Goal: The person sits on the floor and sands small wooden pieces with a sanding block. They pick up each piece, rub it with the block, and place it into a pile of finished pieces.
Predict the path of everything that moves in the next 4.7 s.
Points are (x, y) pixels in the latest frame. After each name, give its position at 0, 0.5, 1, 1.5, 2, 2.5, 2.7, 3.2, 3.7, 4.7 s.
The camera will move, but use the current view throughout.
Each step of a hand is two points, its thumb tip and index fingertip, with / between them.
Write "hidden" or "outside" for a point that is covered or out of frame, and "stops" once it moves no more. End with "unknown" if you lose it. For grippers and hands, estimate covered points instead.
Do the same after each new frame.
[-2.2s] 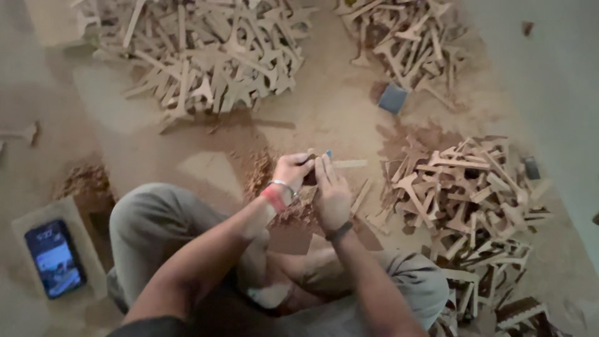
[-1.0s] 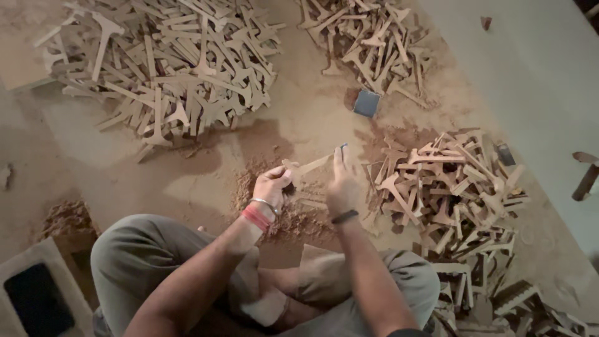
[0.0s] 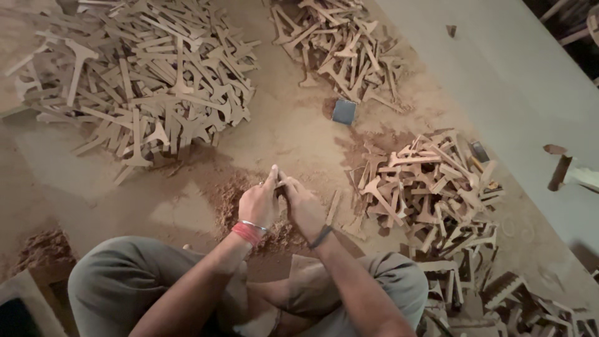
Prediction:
blue-edged sanding block: (282, 182) (288, 174) (312, 163) (307, 165) (307, 163) (306, 166) (289, 173) (295, 171) (314, 159) (295, 174)
T-shaped wooden piece: (280, 183) (298, 181) (293, 180) (291, 180) (289, 180) (308, 176) (297, 180) (294, 183) (288, 183) (293, 179)
left hand: (274, 196)/(273, 167) (273, 189)/(281, 177) (273, 186)/(281, 182) (276, 184)/(285, 183) (273, 184)/(284, 182) (274, 195)/(272, 166) (279, 199)/(283, 187) (271, 186)/(284, 188) (264, 187)/(279, 186) (287, 206)/(290, 194)
right hand: (289, 199)/(281, 177) (301, 194)/(291, 168) (308, 190)/(302, 165) (304, 189)/(300, 164) (308, 190)/(304, 162) (311, 185)/(302, 166) (300, 197)/(289, 176) (301, 191)/(296, 172) (311, 192)/(305, 164) (307, 192)/(297, 172)

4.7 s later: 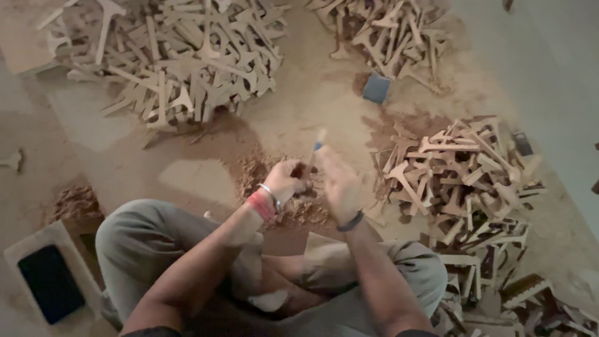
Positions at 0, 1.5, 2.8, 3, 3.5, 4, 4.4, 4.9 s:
blue-edged sanding block: (317, 153) (318, 162) (321, 142) (310, 160) (312, 150) (311, 154) (299, 168) (334, 164)
T-shaped wooden piece: (314, 157) (281, 137) (278, 151) (284, 156) (288, 161) (280, 147) (277, 149) (283, 145)
left hand: (306, 184)/(310, 173) (290, 149)/(297, 148) (282, 152)/(289, 151) (289, 156)/(294, 154) (294, 160)/(301, 161) (294, 152)/(297, 155) (291, 155)/(295, 158) (299, 156)/(288, 164)
right hand: (328, 172)/(319, 151) (314, 171)/(310, 151) (323, 174)/(317, 145) (321, 182)/(313, 155) (310, 188)/(307, 162) (326, 181)/(316, 151) (312, 183)/(302, 159) (330, 173)/(331, 145)

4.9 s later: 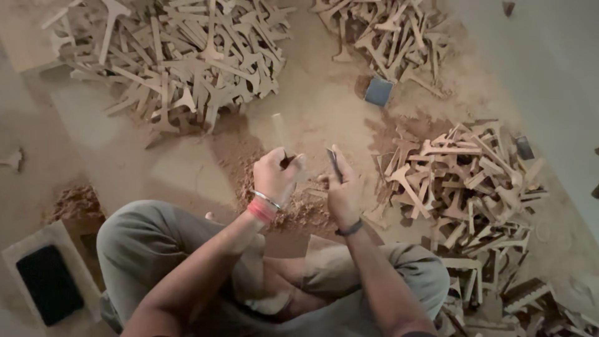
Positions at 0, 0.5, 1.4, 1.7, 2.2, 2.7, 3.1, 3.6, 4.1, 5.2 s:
blue-edged sanding block: (335, 166) (327, 171) (310, 171) (311, 165) (291, 172) (307, 156) (338, 147) (296, 172) (342, 151) (317, 159)
T-shaped wooden piece: (285, 147) (277, 137) (296, 157) (299, 155) (274, 146) (276, 150) (280, 148) (277, 144) (306, 143) (323, 159)
left hand: (300, 158)/(289, 165) (285, 148)/(294, 145) (302, 165)/(298, 164) (303, 163)/(296, 164) (284, 154)/(293, 155) (291, 156)/(298, 154) (290, 151)/(299, 154) (287, 152)/(298, 151) (298, 157)/(304, 147) (311, 167)/(309, 164)
right hand: (331, 175)/(332, 147) (331, 168)/(323, 157) (319, 185)/(311, 171) (325, 183)/(312, 162) (302, 200)/(290, 171) (304, 187)/(296, 162) (328, 177)/(323, 146) (310, 190)/(298, 163) (346, 178)/(340, 151) (324, 172)/(316, 149)

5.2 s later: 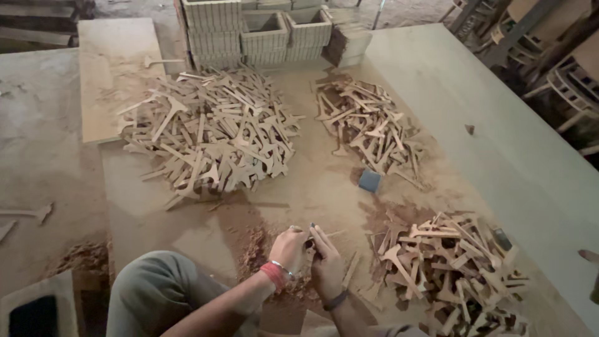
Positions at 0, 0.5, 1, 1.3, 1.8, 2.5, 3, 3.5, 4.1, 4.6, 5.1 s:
blue-edged sanding block: (314, 236) (331, 225) (378, 230) (307, 237) (305, 236) (291, 239) (328, 228) (298, 237) (302, 249) (308, 241) (370, 226)
T-shaped wooden piece: (320, 237) (309, 239) (317, 231) (310, 219) (321, 233) (311, 238) (276, 224) (277, 222) (290, 236) (288, 236) hidden
left hand: (308, 244)/(306, 241) (298, 248)/(301, 245) (292, 236)/(297, 234) (286, 234)/(289, 238) (293, 243)/(296, 249) (291, 263)/(296, 249) (295, 233)/(299, 236) (290, 228)/(293, 239) (292, 236)/(294, 241) (296, 243)/(298, 248) (250, 186)/(246, 183)
right hand: (320, 249)/(314, 226) (325, 247)/(322, 221) (374, 239)/(374, 218) (310, 260)/(304, 233) (308, 257)/(302, 234) (298, 263)/(288, 237) (330, 256)/(326, 229) (308, 261)/(298, 239) (309, 268)/(298, 252) (316, 261)/(308, 239) (374, 241)/(372, 218)

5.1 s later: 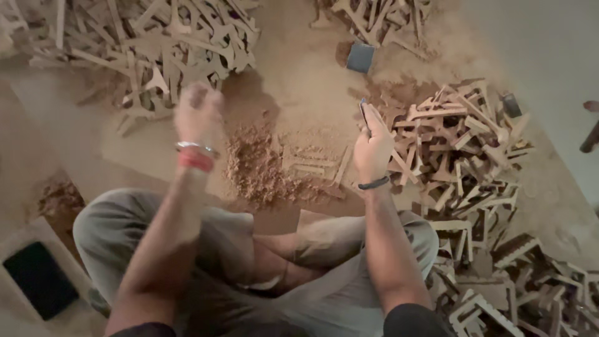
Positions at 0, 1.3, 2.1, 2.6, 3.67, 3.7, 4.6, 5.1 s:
blue-edged sanding block: (364, 114) (333, 109) (293, 130) (296, 133) (302, 138) (312, 133) (318, 116) (326, 117)
T-shaped wooden piece: hidden hidden (280, 129) (304, 127) (311, 140) (304, 144) (300, 138) (316, 129)
left hand: (219, 90)/(214, 86) (245, 122)/(247, 115) (258, 138)/(259, 128) (281, 143)/(288, 138) (280, 151)/(283, 147) (280, 149)/(283, 146) (281, 139)/(288, 142) (331, 250)/(339, 243)
right hand: (369, 130)/(366, 105) (331, 124)/(331, 102) (287, 157)/(284, 125) (304, 151)/(296, 129) (314, 147)/(309, 132) (315, 148)/(309, 131) (323, 138)/(314, 117) (331, 126)/(326, 116)

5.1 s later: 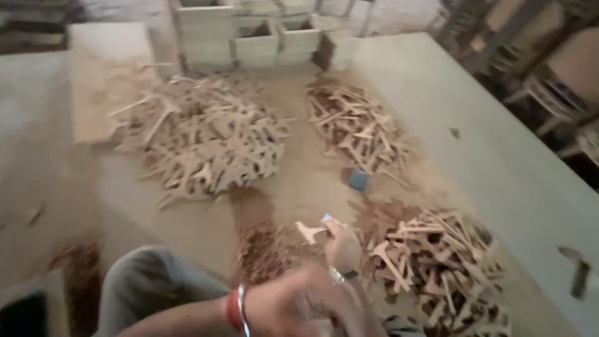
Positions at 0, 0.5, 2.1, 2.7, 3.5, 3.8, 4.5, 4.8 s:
blue-edged sanding block: (327, 222) (338, 222) (332, 230) (328, 233) (347, 210) (337, 208) (335, 212) (317, 219)
T-shaped wooden piece: (316, 231) (328, 227) (320, 235) (316, 241) (317, 235) (310, 235) stops
left hand: (324, 331)/(332, 330) outside outside (300, 251)/(308, 240) (298, 240)/(299, 245) (293, 240)/(291, 244) (292, 238)/(291, 245) (289, 243)/(293, 244)
right hand: (330, 231)/(327, 221) (341, 229)/(336, 215) (332, 235)/(331, 224) (331, 241)/(326, 229) (326, 240)/(330, 215) (325, 243)/(321, 220) (324, 250)/(320, 226) (321, 244)/(316, 221)

